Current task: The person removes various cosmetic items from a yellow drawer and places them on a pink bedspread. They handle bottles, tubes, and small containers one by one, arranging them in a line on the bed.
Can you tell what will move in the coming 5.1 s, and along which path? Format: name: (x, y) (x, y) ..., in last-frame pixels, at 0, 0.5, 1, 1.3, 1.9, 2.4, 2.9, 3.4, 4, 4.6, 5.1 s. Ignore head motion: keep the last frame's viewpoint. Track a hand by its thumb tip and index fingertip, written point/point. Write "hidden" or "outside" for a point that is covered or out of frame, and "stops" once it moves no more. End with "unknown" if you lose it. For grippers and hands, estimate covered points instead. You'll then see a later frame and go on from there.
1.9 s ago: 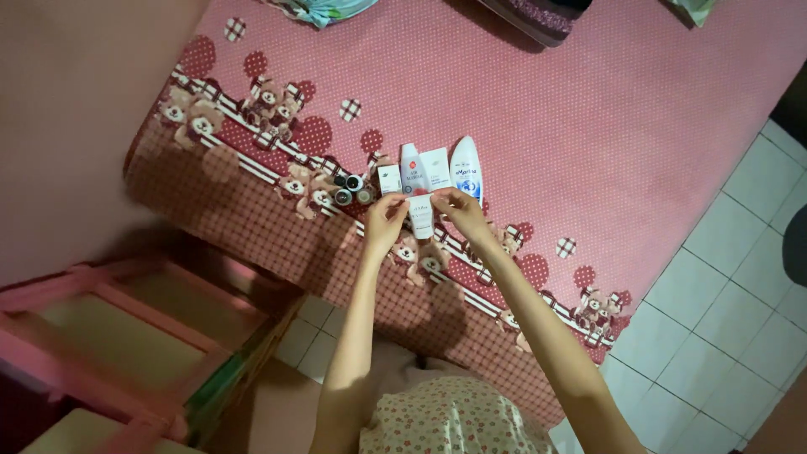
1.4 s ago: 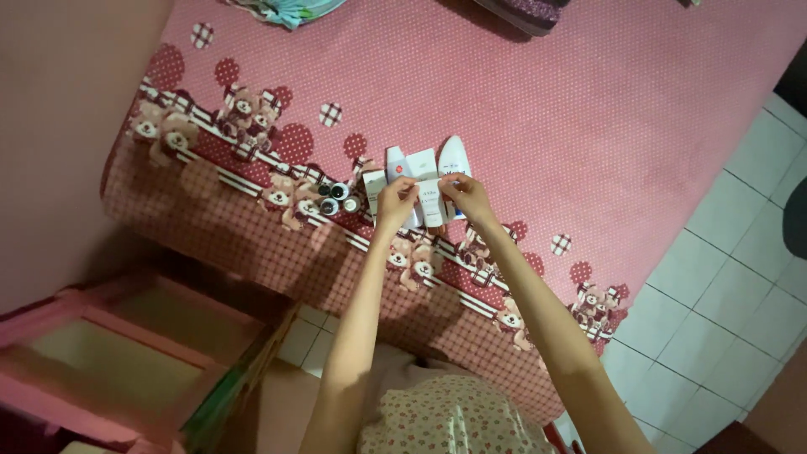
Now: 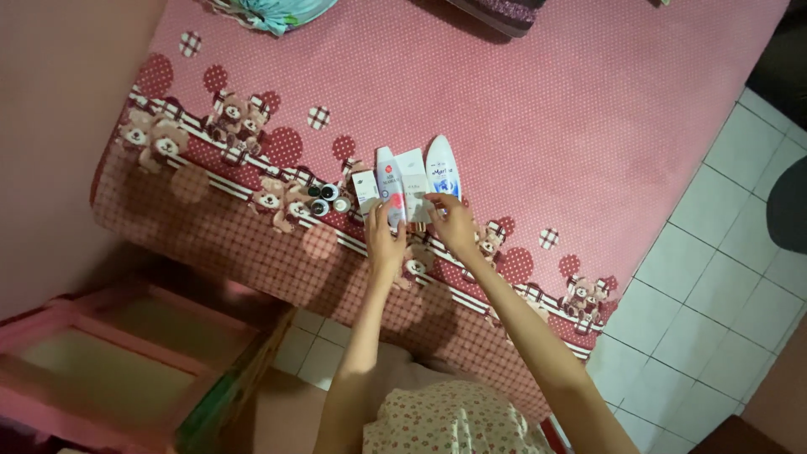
left hand: (401, 221)/(392, 200) (404, 254)/(389, 230) (420, 302)/(399, 276) (422, 349)/(398, 327) outside outside outside outside outside outside outside
right hand: (429, 207)/(426, 195) (430, 242)/(422, 224) (439, 294)/(430, 279) (439, 340)/(428, 328) outside outside outside outside outside outside outside

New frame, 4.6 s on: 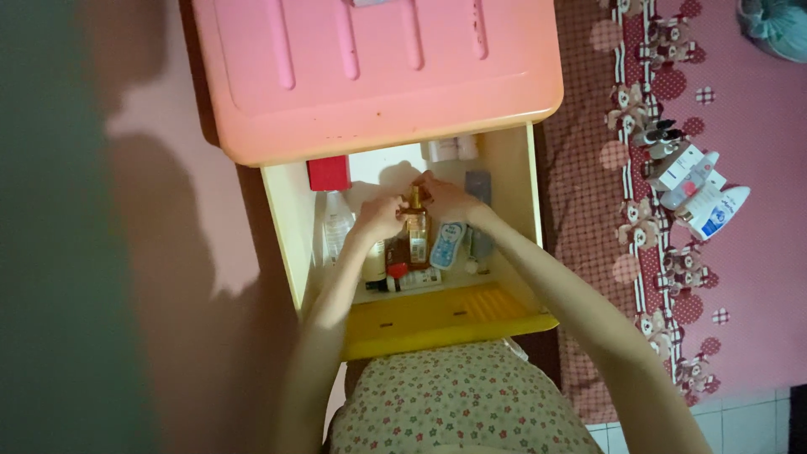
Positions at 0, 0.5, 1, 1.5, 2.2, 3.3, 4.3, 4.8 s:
amber oil bottle with gold pump: (419, 228) (420, 230) (428, 231) (429, 231) (429, 235) (422, 230) (425, 246) (455, 257)
left hand: (406, 216)/(403, 210) (405, 217)/(406, 207) (410, 220)/(408, 204) (413, 227)/(404, 204) (421, 232)/(400, 201) (417, 229)/(400, 209) (422, 235)/(399, 217) (449, 246)/(441, 227)
right hand: (424, 201)/(417, 182) (415, 197)/(415, 184) (423, 201)/(417, 182) (417, 198)/(414, 181) (411, 215)/(401, 185) (430, 220)/(420, 205) (436, 231)/(427, 211) (467, 236)/(453, 217)

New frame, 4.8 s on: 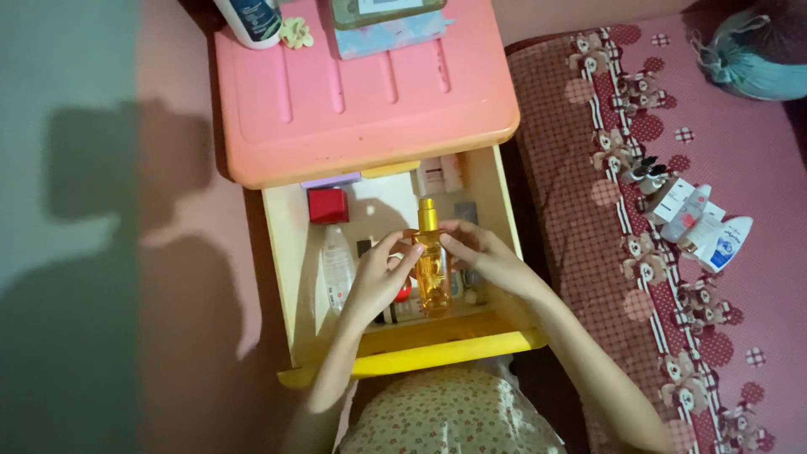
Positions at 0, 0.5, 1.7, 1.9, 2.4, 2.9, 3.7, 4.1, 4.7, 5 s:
amber oil bottle with gold pump: (431, 260) (542, 240) (709, 253) (717, 247) (738, 245) (763, 256) (736, 262) stops
left hand: (423, 246)/(418, 235) (556, 227)/(539, 214) (762, 232)/(726, 222) (759, 226)/(731, 219) (776, 222)/(750, 219) (788, 244)/(783, 232) (759, 252)/(764, 240) (755, 244)/(767, 239) (723, 245)/(734, 231) (715, 246)/(728, 228)
right hand: (440, 237)/(430, 225) (571, 218)/(550, 205) (763, 237)/(732, 235) (778, 230)/(752, 229) (785, 239)/(774, 236) (801, 249)/(800, 245) (758, 261)/(764, 259) (768, 267)/(770, 262) (777, 271)/(779, 258) (773, 273)/(775, 255)

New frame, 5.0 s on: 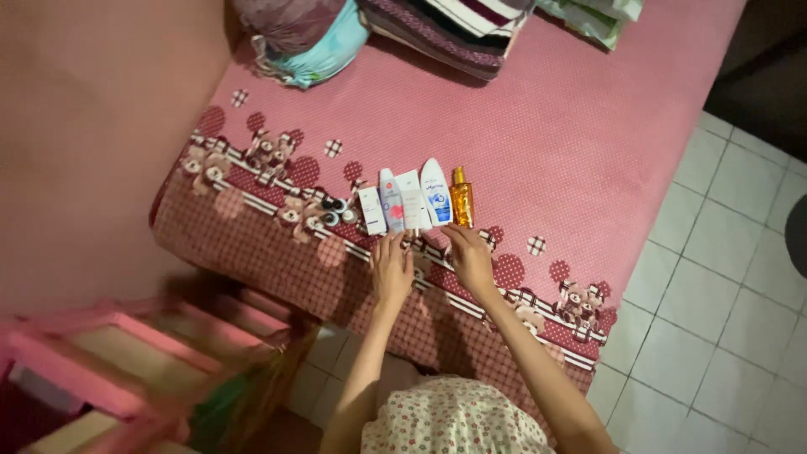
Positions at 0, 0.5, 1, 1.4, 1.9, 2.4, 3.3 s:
left hand: (409, 254)/(402, 234) (389, 308)/(387, 295) (365, 384)/(364, 387) outside outside outside outside
right hand: (453, 243)/(440, 230) (424, 294)/(413, 285) (393, 373)/(392, 368) (373, 443)/(362, 440) outside outside outside

